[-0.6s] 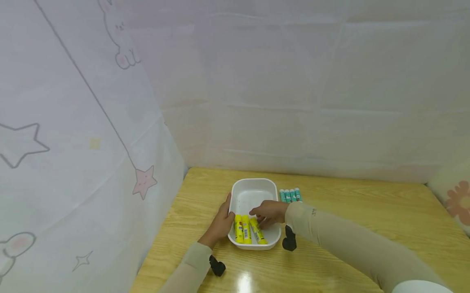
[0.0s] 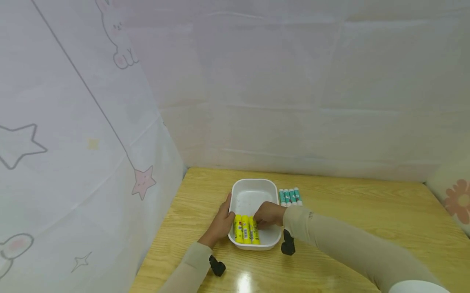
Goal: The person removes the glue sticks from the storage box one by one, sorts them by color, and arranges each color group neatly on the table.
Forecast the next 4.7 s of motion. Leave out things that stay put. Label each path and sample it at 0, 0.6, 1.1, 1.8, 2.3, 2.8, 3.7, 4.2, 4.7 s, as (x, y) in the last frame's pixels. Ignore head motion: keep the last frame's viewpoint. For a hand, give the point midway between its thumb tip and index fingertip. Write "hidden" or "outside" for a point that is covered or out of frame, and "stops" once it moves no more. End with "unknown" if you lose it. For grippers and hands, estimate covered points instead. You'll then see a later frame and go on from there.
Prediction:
yellow glue stick: (254, 230) (253, 229) (252, 228) (250, 218) (255, 207) (270, 196) (290, 211) (288, 223) (287, 227)
right hand: (248, 221) (246, 218) (245, 217) (245, 205) (252, 195) (268, 186) (285, 201) (281, 213) (280, 217)

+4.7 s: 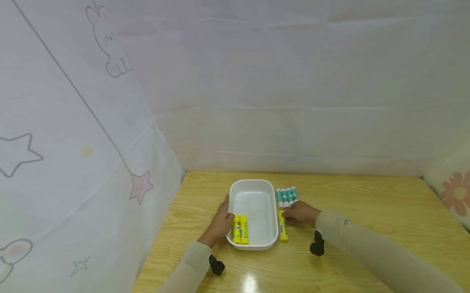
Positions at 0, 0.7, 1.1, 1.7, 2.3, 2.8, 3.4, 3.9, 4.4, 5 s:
right hand: (277, 216) (276, 217) (276, 217) (278, 216) (279, 216) (279, 213) (267, 192) (243, 212) (241, 221) (239, 223)

